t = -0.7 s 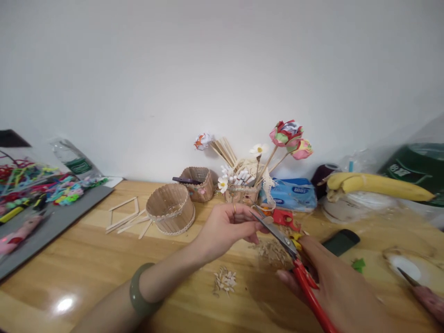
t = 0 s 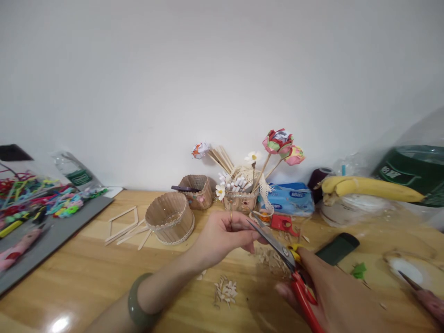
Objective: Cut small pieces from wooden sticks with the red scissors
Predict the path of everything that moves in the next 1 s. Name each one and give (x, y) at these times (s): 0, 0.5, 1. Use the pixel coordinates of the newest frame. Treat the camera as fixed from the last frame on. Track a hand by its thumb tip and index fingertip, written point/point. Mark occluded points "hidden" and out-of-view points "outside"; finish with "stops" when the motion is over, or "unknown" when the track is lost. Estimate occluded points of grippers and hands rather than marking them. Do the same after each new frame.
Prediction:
right hand: (285, 267)/(290, 267) (277, 277)/(292, 290) (277, 273)/(297, 294)

